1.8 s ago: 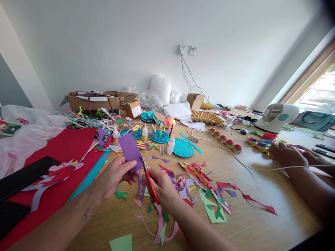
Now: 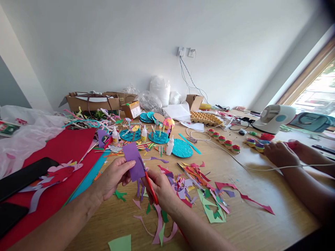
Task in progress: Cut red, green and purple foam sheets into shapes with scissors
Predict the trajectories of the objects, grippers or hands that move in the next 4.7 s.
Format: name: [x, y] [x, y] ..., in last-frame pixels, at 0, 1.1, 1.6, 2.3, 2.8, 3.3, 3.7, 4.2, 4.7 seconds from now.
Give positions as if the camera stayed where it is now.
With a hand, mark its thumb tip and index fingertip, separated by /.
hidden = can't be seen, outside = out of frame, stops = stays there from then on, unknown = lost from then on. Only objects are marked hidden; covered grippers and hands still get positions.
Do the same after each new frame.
purple foam sheet piece: [134, 161] [135, 168] [136, 170] [137, 172] [138, 174] [139, 176] [137, 180] [131, 177] [133, 180]
left hand: [139, 161]/[135, 166] [138, 160]/[135, 163] [138, 160]/[136, 163] [139, 162]/[136, 166] [141, 164]/[137, 170] [143, 165]/[139, 172] [141, 170]/[139, 175] [133, 167]/[128, 175] [135, 169]/[133, 178]
right hand: [141, 175]/[145, 187] [142, 177]/[143, 188] [143, 177]/[145, 187] [142, 175]/[143, 187] [142, 176]/[143, 187] [142, 175]/[145, 186] [139, 178]/[143, 189] [143, 170]/[144, 184] [135, 185]/[142, 183]

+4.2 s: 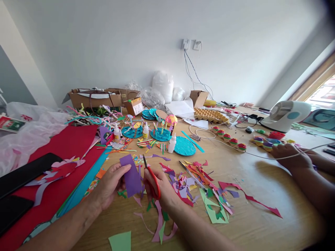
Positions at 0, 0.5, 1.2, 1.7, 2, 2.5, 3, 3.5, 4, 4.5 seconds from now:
purple foam sheet piece: [131, 175] [133, 178] [136, 173] [134, 172] [130, 168] [119, 144] [126, 145] [128, 148] stops
red-handled scissors: [151, 175] [147, 176] [152, 173] [152, 172] [152, 171] [147, 178] stops
left hand: [133, 165]/[128, 172] [135, 167]/[133, 176] [139, 177]/[137, 184] [144, 181]/[141, 186] [142, 177]/[137, 185] [134, 156]/[134, 159] [139, 158]/[141, 160] [139, 162]/[142, 163] [139, 162]/[142, 164] [137, 157]/[136, 164]
right hand: [144, 168]/[144, 182] [135, 183]/[142, 181] [146, 181]/[147, 176] [145, 180]/[146, 176] [146, 178]/[147, 174] [142, 178]/[147, 184] [142, 175]/[145, 184] [141, 176]/[141, 184] [140, 176]/[142, 187] [141, 177]/[145, 187]

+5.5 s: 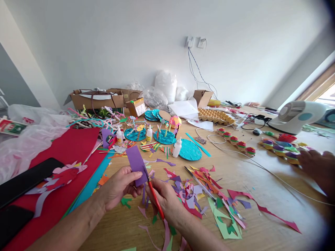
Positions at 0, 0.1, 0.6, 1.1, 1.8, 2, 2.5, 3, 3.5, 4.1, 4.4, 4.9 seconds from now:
purple foam sheet piece: [137, 165] [137, 165] [136, 167] [138, 169] [141, 174] [141, 174] [141, 176] [143, 179] [144, 183] [146, 188] [146, 188] [146, 191]
left hand: [146, 173]/[144, 180] [145, 173]/[143, 181] [143, 167]/[140, 175] [144, 170]/[142, 178] [146, 173]/[142, 182] [146, 173]/[142, 183] [144, 168]/[143, 174] [145, 170]/[144, 177] [146, 173]/[144, 181] [146, 171]/[145, 177] [146, 171]/[144, 178] [147, 173]/[143, 180]

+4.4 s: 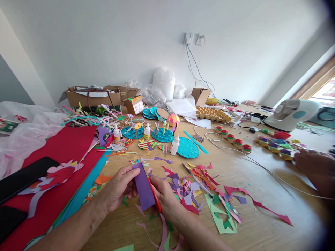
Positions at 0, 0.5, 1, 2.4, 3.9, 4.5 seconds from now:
purple foam sheet piece: [143, 186] [143, 188] [139, 177] [128, 154] [134, 161] [135, 165]
red-handled scissors: [151, 187] [151, 186] [155, 178] [149, 188] stops
left hand: [143, 169]/[141, 176] [144, 171]/[140, 178] [138, 164]/[136, 174] [141, 167]/[143, 170] [140, 165]/[139, 173] [142, 169]/[139, 177]
right hand: [142, 181]/[140, 194] [142, 181]/[145, 195] [142, 187]/[149, 184] [142, 185]/[145, 196] stops

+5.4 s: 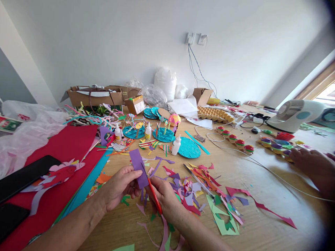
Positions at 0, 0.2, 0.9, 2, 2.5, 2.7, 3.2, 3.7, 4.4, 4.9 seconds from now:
purple foam sheet piece: [139, 168] [138, 170] [140, 173] [144, 183] [145, 184] [145, 184] [140, 177] [143, 170] [135, 157] [129, 152]
red-handled scissors: [151, 185] [150, 186] [151, 186] [152, 185] [152, 185] [152, 185] [157, 178] [160, 173] [155, 179] [150, 186]
left hand: [144, 170]/[141, 178] [140, 163]/[140, 171] [143, 168]/[142, 174] [145, 170]/[143, 177] [146, 172]/[144, 178] [146, 174]/[144, 180] [140, 167]/[136, 176] [151, 179]/[146, 184] [144, 170]/[143, 174] [140, 164]/[141, 166]
right hand: [144, 181]/[146, 194] [143, 183]/[147, 197] [143, 182]/[143, 196] [144, 181]/[141, 193] [144, 181]/[143, 193] [144, 181]/[144, 194] [149, 173]/[149, 184] [148, 180]/[155, 175] [146, 181]/[150, 182] [143, 186]/[150, 195]

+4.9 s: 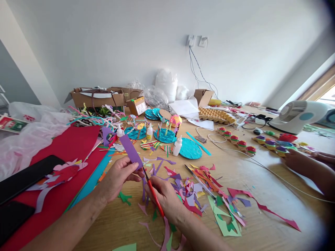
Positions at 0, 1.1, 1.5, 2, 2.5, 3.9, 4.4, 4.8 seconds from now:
purple foam sheet piece: [131, 152] [135, 155] [137, 159] [137, 159] [140, 163] [141, 166] [141, 168] [143, 170]
left hand: [142, 164]/[143, 166] [142, 164]/[143, 170] [145, 168]/[145, 176] [144, 169]/[144, 175] [147, 173]/[146, 178] [145, 168]/[140, 176] [145, 168]/[139, 176] [147, 171]/[142, 180]

